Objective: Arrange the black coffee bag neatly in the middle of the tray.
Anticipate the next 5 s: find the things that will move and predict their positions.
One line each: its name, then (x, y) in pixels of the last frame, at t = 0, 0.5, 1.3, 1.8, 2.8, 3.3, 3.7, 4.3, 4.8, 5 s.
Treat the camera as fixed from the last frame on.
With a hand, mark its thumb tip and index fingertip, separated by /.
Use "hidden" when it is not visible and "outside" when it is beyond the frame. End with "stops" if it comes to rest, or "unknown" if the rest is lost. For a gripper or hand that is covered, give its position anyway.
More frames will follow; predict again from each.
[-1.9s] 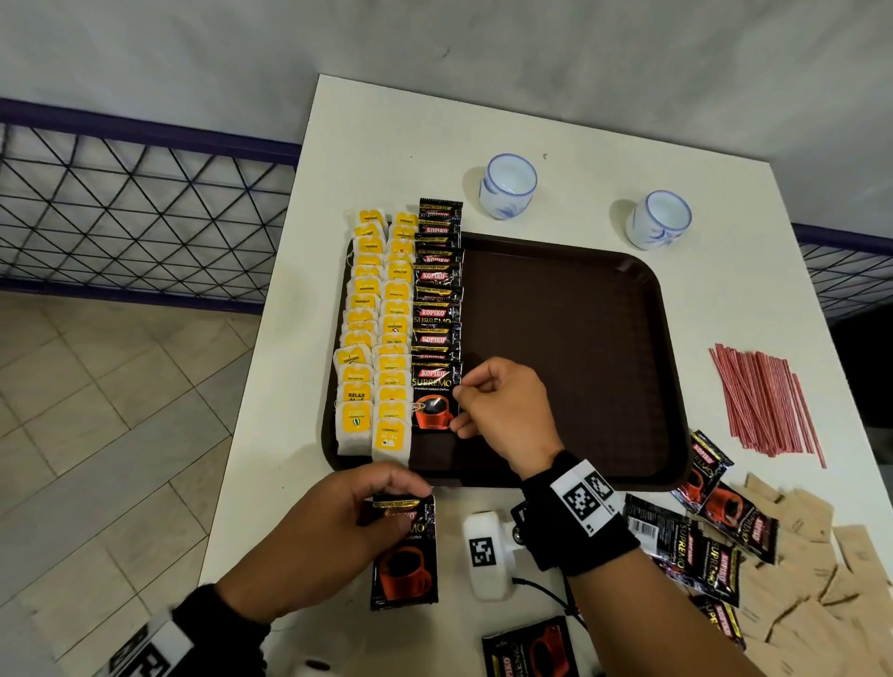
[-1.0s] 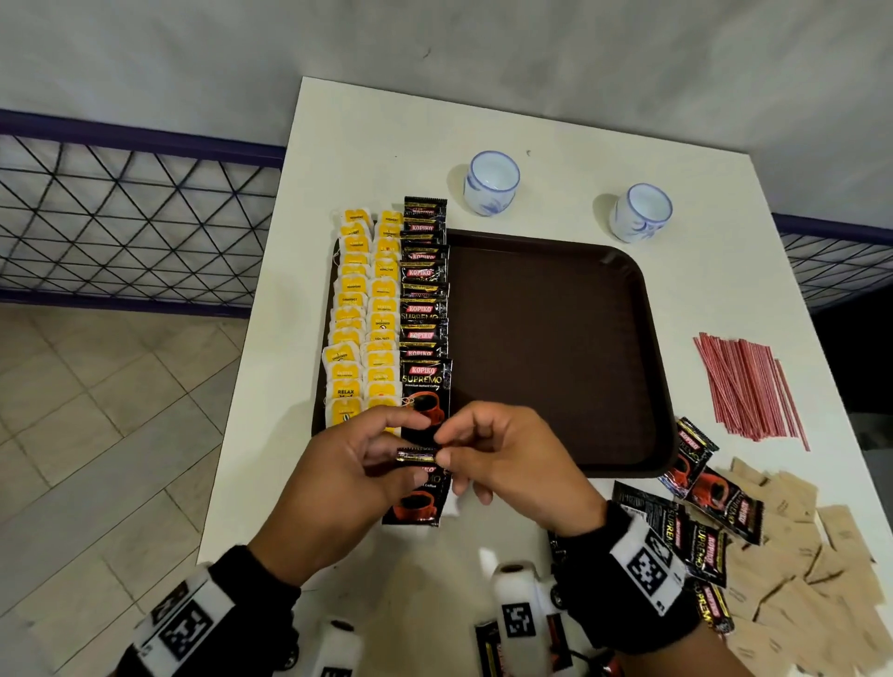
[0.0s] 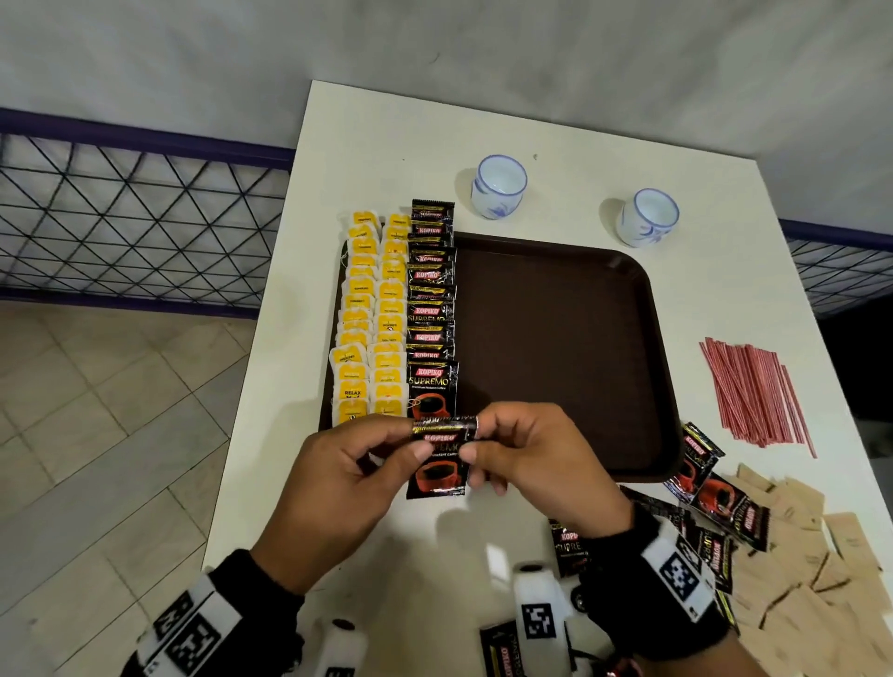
black coffee sachet: (441, 456) (444, 415) (430, 409) (428, 412) (428, 425) (431, 427) (431, 408) stops
left hand: (424, 444)/(429, 435) (327, 444)/(325, 425) (331, 449)/(332, 431) (334, 447)/(335, 432) (332, 449)/(331, 431) (333, 449)/(334, 432) (333, 449)/(334, 432) (330, 450)/(330, 432) (330, 442)/(330, 432) (325, 439)/(328, 429)
right hand: (466, 450)/(471, 453) (470, 407)/(474, 405) (451, 397)/(459, 395) (453, 396)/(462, 391) (454, 408)/(458, 414) (447, 404)/(455, 408) (448, 390)/(457, 396) (449, 386)/(457, 392) (444, 392)/(458, 399) (448, 391)/(465, 401)

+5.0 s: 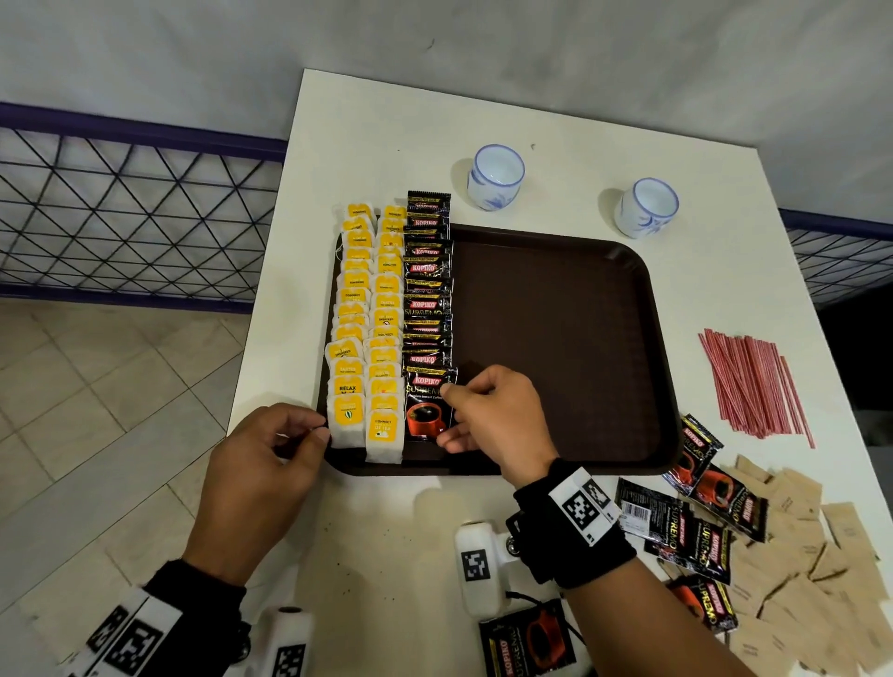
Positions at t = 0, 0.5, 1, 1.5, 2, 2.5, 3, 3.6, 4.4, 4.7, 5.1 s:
black coffee sachet: hidden (580, 554) (577, 563) (588, 560) (635, 563) (646, 553) (666, 521) (673, 509) (538, 478) (471, 476) (422, 478)
black coffee sachet: (647, 512) (647, 512) (647, 512) (647, 512) (627, 506) (629, 506) (630, 488) (639, 474) (492, 472) (432, 476) (392, 475)
black coffee sachet: (526, 639) (526, 639) (535, 654) (529, 619) (611, 617) (667, 629) (648, 644) (625, 662) (434, 453) (374, 455) (338, 456)
black coffee sachet: hidden (608, 664) (608, 664) (608, 664) (608, 664) (633, 667) (637, 651) (567, 556) (466, 421) (423, 425) (386, 423)
black coffee sachet: hidden hidden hidden outside outside outside outside outside (459, 527) (399, 529) (364, 536)
left hand: (322, 434)/(325, 425) (431, 507)/(429, 497) (521, 661)/(524, 613) (533, 673)/(530, 601) (631, 661)/(626, 612) (646, 676)/(681, 641) (648, 671)/(653, 608) (617, 649)/(589, 615) (471, 465)/(480, 445) (413, 473)/(414, 447) (390, 496)/(385, 449)
right hand: (445, 386)/(462, 395) (593, 492)/(604, 494) (571, 582)/(571, 512) (597, 535)/(591, 522) (636, 555)/(639, 480) (647, 529)/(641, 504) (663, 512)/(671, 506) (665, 494)/(677, 492) (541, 474)/(542, 458) (478, 466)/(487, 457) (429, 466)/(440, 470)

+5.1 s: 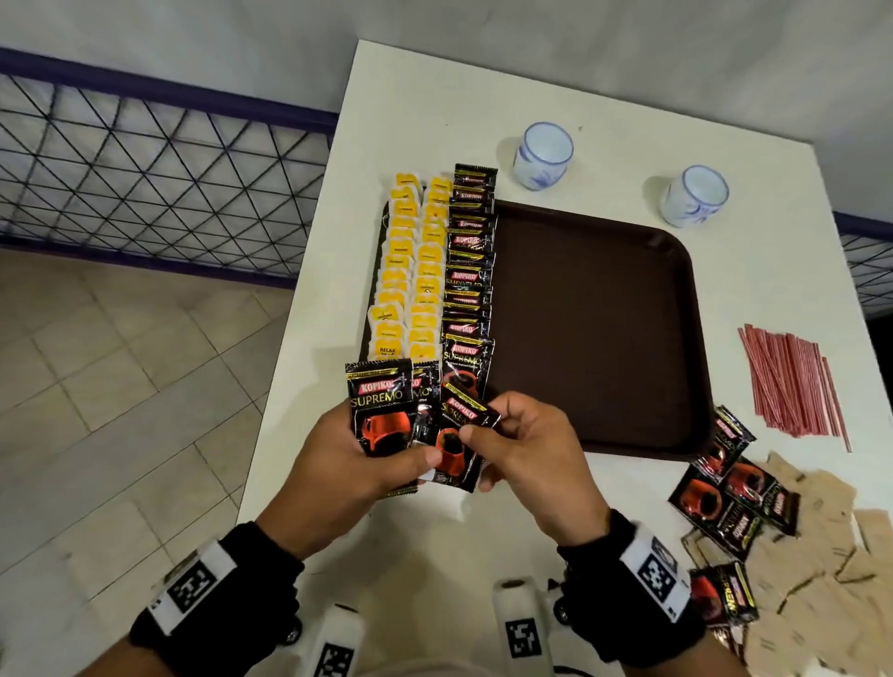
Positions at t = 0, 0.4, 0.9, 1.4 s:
black coffee sachet: (459, 438) (465, 411) (476, 383) (461, 394)
black coffee sachet: (430, 433) (437, 456) (390, 439) (397, 440)
black coffee sachet: (381, 409) (365, 397) (306, 401) (314, 400)
black coffee sachet: (423, 387) (407, 385) (351, 384) (358, 385)
black coffee sachet: (400, 487) (387, 471) (338, 475) (343, 475)
left hand: (428, 451)/(426, 407) (417, 436)/(403, 406) (358, 432)/(349, 408) (367, 434)/(356, 404)
right hand: (465, 428)/(475, 434) (491, 404)/(500, 420) (506, 376)/(505, 373) (485, 383)/(493, 380)

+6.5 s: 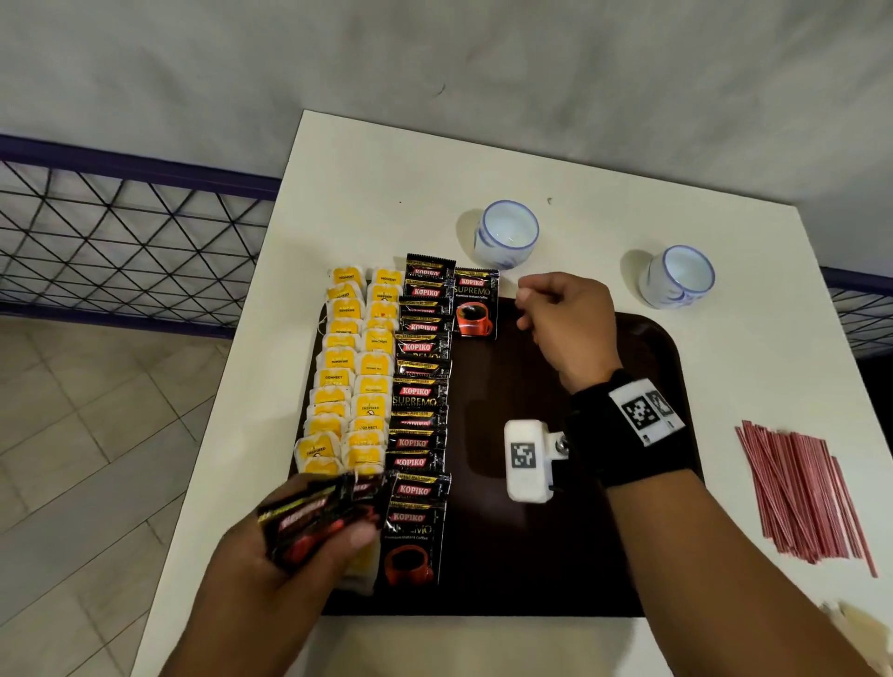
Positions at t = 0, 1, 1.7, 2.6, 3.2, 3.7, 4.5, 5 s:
black coffee sachet: (310, 521) (381, 436) (331, 487) (334, 509) (336, 507) (374, 493) (488, 460) (560, 391)
black coffee sachet: (366, 496) (458, 455) (495, 328) (480, 327) (479, 329) (500, 343) stops
black coffee sachet: hidden (412, 512) (355, 561) (356, 584) (357, 582) (379, 579) (439, 510) (389, 516)
left hand: (378, 539)/(370, 506) (419, 457)/(418, 424) (369, 511)/(378, 486) (370, 536)/(377, 503) (373, 538)/(377, 506) (401, 526)/(402, 496) (440, 525)/(430, 479) (377, 537)/(377, 528)
right hand: (527, 293)/(518, 285) (461, 431)/(464, 424) (512, 328)/(513, 325) (506, 324)/(497, 326) (500, 327)/(497, 330) (460, 394)/(458, 390) (483, 449)/(521, 463) (573, 379)/(588, 382)

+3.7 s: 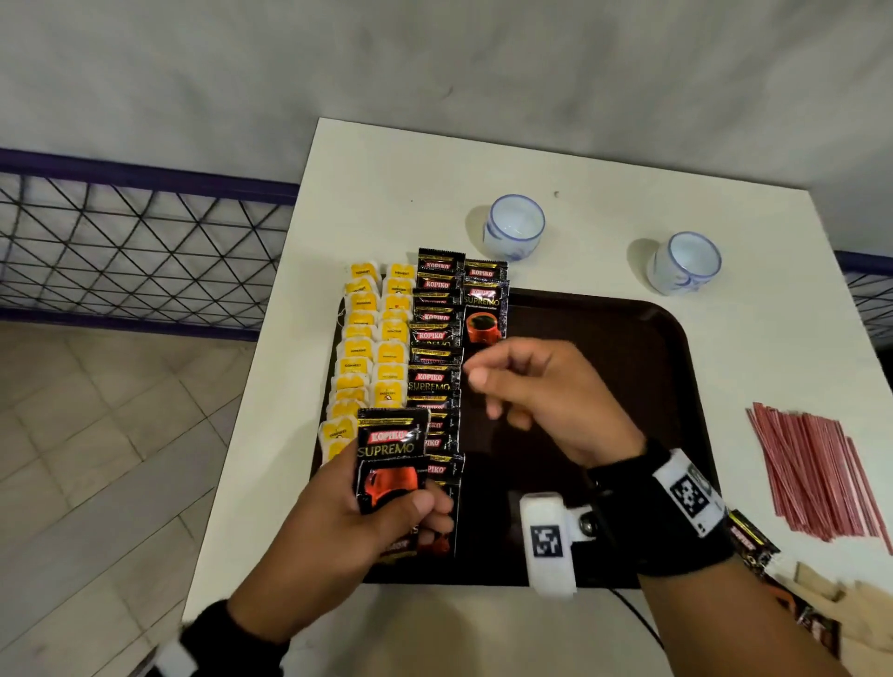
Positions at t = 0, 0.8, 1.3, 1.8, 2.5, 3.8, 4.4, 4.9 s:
black coffee sachet: (392, 462) (490, 421) (563, 369) (522, 351) (487, 333) (484, 335) (484, 313) (484, 313)
black coffee sachet: (399, 546) (452, 477) (406, 483) (417, 501) (429, 515) (435, 528) (482, 499) (525, 504)
left hand: (418, 497)/(419, 471) (454, 491)/(443, 450) (396, 503)/(396, 494) (394, 536)/(397, 497) (411, 549)/(400, 523) (413, 562)/(417, 546) (490, 531)/(482, 504) (502, 513)/(515, 492)
right hand: (471, 376)/(468, 372) (493, 425)/(528, 436) (579, 360)/(593, 363) (543, 353)/(552, 350) (512, 331)/(513, 325) (513, 329)/(512, 329) (506, 495)/(505, 489) (547, 482)/(557, 486)

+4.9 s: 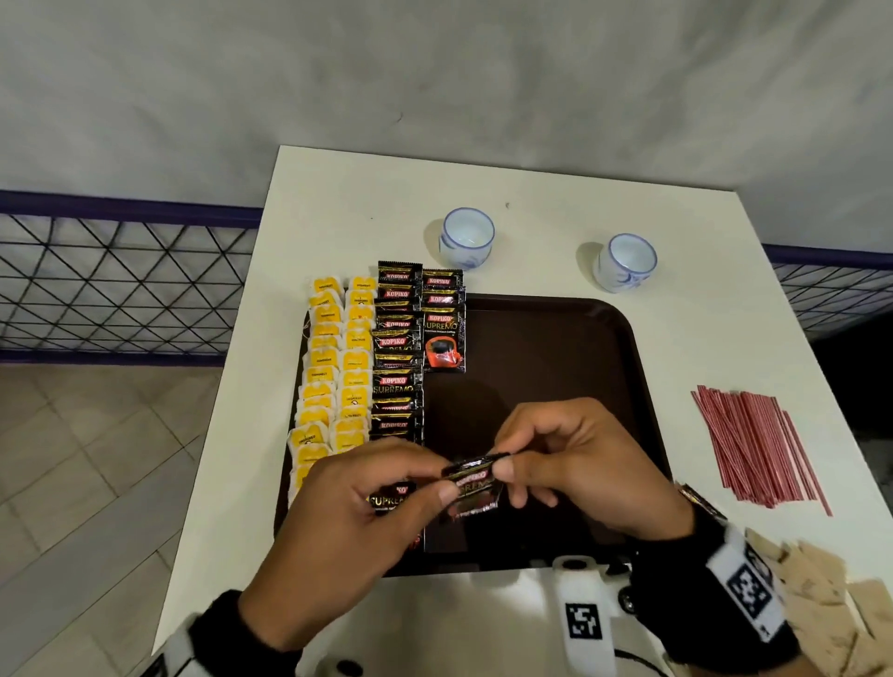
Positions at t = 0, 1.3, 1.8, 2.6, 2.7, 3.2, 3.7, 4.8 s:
black coffee sachet: (474, 483) (446, 360) stops
bunch of black coffee sachets: (724, 578) (724, 578) (724, 578) (724, 578) (724, 578) (714, 603) (718, 562) (769, 574)
left hand: (452, 492)/(463, 472) (276, 517)/(286, 481) (273, 519)/(284, 483) (331, 579)/(360, 558) (414, 620)/(442, 615) outside/(661, 661) outside outside/(592, 660)
right hand: (495, 462)/(503, 465) (469, 343)/(473, 341) (465, 336)/(469, 341) (698, 504)/(697, 486) (725, 544)/(725, 511) (696, 650)/(689, 497) (699, 570)/(692, 482) (738, 540)/(737, 506)

